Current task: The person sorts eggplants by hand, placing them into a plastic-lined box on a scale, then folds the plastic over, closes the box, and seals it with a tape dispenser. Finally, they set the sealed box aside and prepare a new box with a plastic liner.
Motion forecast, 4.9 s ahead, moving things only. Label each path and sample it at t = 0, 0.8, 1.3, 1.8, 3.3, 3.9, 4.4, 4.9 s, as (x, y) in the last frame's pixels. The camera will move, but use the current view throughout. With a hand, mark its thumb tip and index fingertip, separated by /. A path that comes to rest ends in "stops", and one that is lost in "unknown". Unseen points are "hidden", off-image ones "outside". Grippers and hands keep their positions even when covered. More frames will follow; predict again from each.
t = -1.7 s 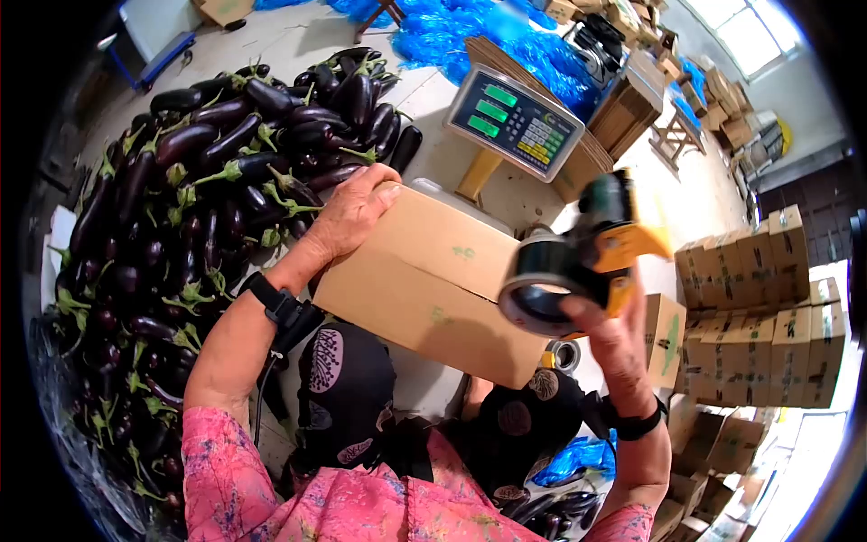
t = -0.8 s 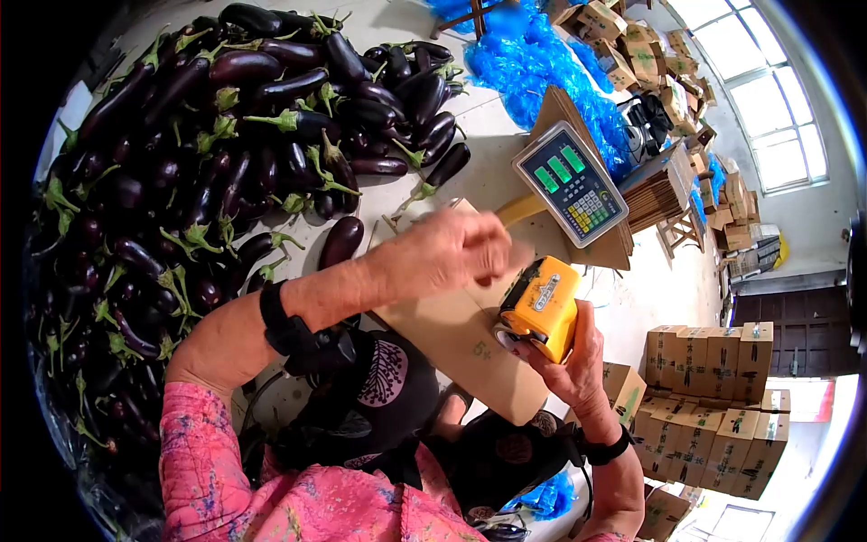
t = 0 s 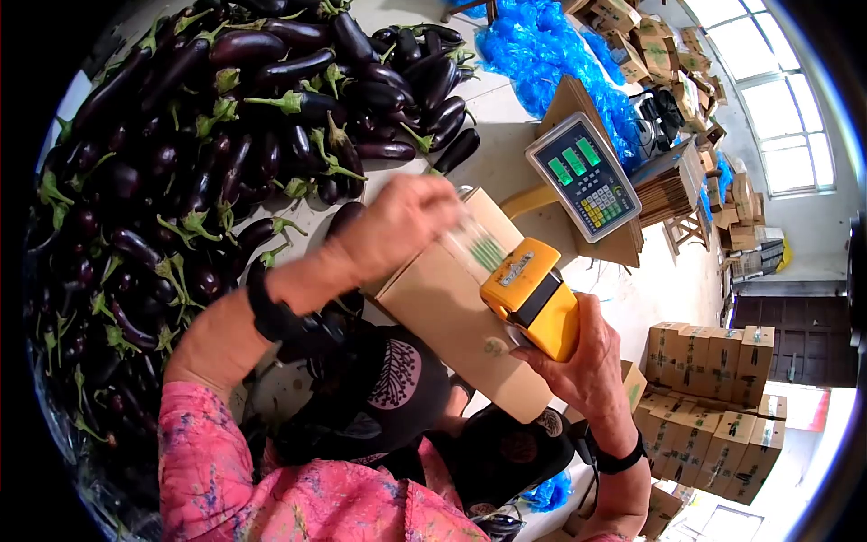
brown cardboard box: (461, 305) (461, 305) (460, 309) (461, 306) (522, 330) (529, 338) (530, 335) (547, 333)
yellow tape dispenser: (532, 298) (534, 312) (527, 309) (526, 306) (561, 388) (539, 390) (521, 376) (583, 427)
left hand: (462, 213)/(457, 224) (389, 187)/(380, 203) (408, 239)/(406, 239) (425, 220)/(428, 214) (507, 217)/(505, 192) (509, 217)/(507, 194) (508, 213)/(504, 189) (511, 207)/(501, 185)
right hand: (519, 351)/(566, 311) (524, 349)/(564, 318) (519, 343)/(555, 310) (521, 336)/(554, 304) (551, 402)/(570, 383) (537, 410)/(553, 401) (511, 387)/(525, 379) (573, 362)/(547, 369)

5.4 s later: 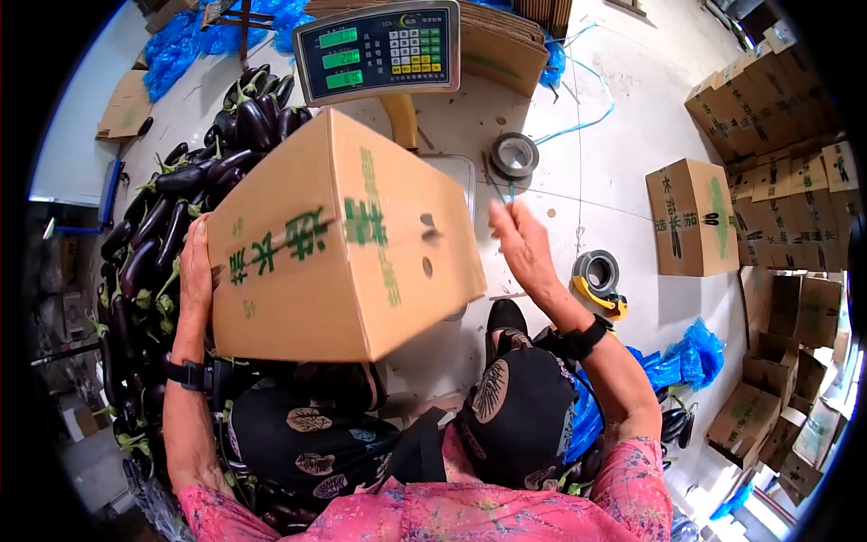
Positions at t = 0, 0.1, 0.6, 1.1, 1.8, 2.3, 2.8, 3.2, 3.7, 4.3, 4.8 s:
brown cardboard box: (341, 241) (339, 253) (322, 269) (326, 291) (342, 308) (380, 285) (403, 296) (418, 310) stops
blue plastic liner bag: (585, 409) (585, 409) (585, 409) (585, 409) (585, 409) (585, 409) (585, 409) (585, 409) (585, 409) (625, 450) (634, 499)
left hand: (199, 225)/(211, 215) (197, 230)/(211, 221) (196, 237)/(211, 226) (200, 244)/(218, 224) (283, 289)/(285, 231) (273, 259)/(288, 244) (324, 270)/(336, 265) (306, 296)/(316, 284) (278, 312)/(277, 292) (460, 521)/(495, 471) (632, 496)/(631, 480)
right hand: (487, 213)/(496, 222) (482, 180)/(482, 176) (436, 197)/(447, 183) (520, 147)/(483, 122) (353, 379)/(353, 309) (494, 207)/(482, 224) (468, 270)/(477, 261) (686, 299)/(684, 291) (587, 429)/(605, 428) (643, 428)/(641, 419) outside/(581, 538)

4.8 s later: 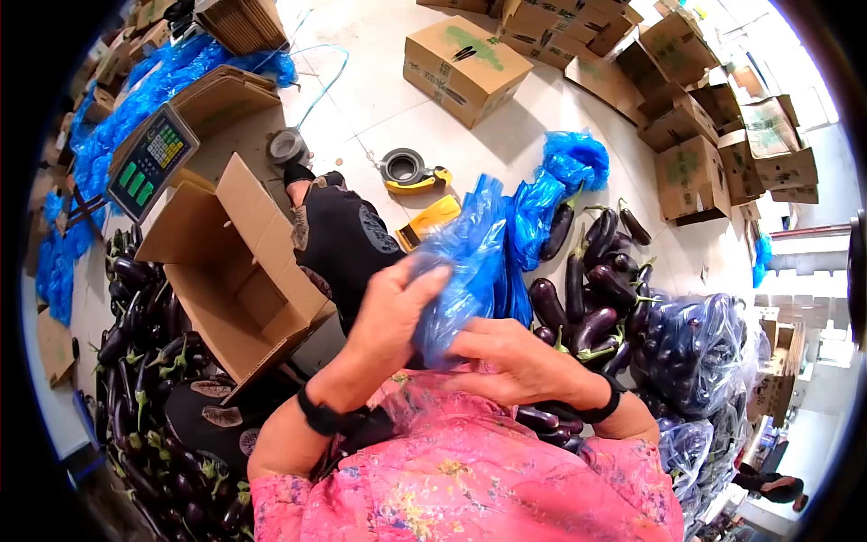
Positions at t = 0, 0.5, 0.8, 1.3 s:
blue plastic liner bag: (463, 271) (282, 300) (134, 245) (133, 321)
left hand: (444, 267)/(452, 260) (106, 338)/(107, 305) (69, 343)/(69, 320) (78, 348)/(75, 337)
right hand: (452, 382)/(444, 353) (442, 288)/(434, 277) (246, 267)/(261, 255) (250, 318)/(251, 318)

